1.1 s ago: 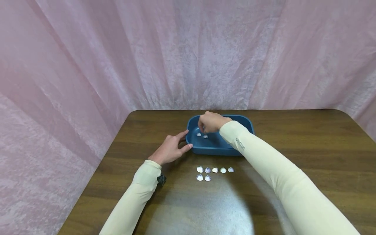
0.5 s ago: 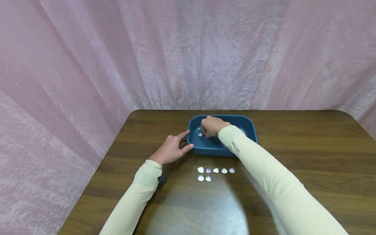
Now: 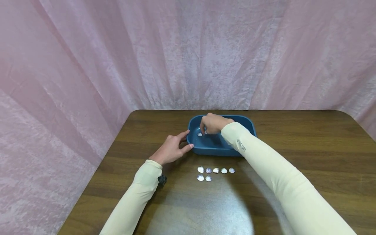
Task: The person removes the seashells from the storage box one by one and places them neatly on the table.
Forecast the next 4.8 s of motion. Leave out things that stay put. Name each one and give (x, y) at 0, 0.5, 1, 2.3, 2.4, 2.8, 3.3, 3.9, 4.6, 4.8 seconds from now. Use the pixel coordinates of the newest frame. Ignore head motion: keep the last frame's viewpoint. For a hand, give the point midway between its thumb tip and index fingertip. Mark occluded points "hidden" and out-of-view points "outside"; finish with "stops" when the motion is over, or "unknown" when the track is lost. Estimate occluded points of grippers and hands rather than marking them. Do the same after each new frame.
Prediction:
small lavender-white seashell: (206, 133) (209, 129) hidden hidden (220, 177) stops
right hand: (203, 133) (206, 132) (212, 139) (216, 173) (216, 174) (214, 177) (216, 177) (216, 176) (216, 172) (215, 169)

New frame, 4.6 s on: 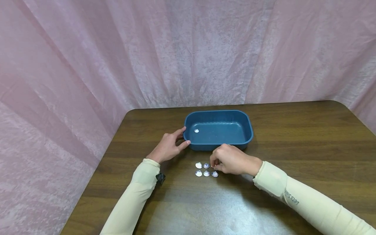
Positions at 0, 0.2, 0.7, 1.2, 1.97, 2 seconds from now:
right hand: (213, 167) (212, 165) (209, 158) (204, 143) (195, 127) (195, 127)

